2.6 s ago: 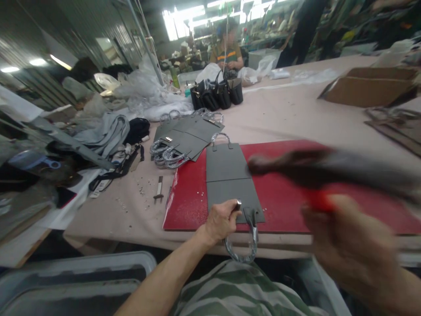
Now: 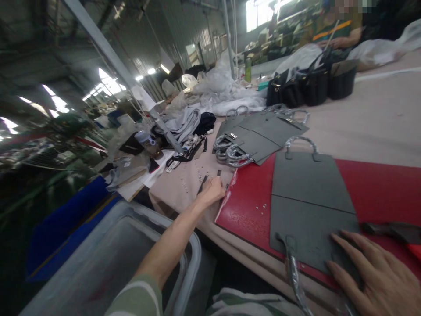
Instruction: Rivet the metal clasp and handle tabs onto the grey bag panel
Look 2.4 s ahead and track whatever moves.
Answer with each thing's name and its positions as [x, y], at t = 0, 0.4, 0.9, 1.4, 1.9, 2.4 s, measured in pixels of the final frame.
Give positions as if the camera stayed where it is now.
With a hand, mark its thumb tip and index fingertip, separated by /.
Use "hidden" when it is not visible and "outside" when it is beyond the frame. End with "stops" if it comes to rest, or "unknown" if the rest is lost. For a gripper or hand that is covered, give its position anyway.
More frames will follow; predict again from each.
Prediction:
thin round metal punch: [221, 191] [219, 187] [280, 218] [306, 231] [307, 236] [309, 240]
left hand: [224, 188]/[221, 187] [214, 192]/[214, 191] [285, 218]/[277, 205] [318, 233]/[306, 230] [313, 242]/[321, 247] [315, 245]/[321, 250]

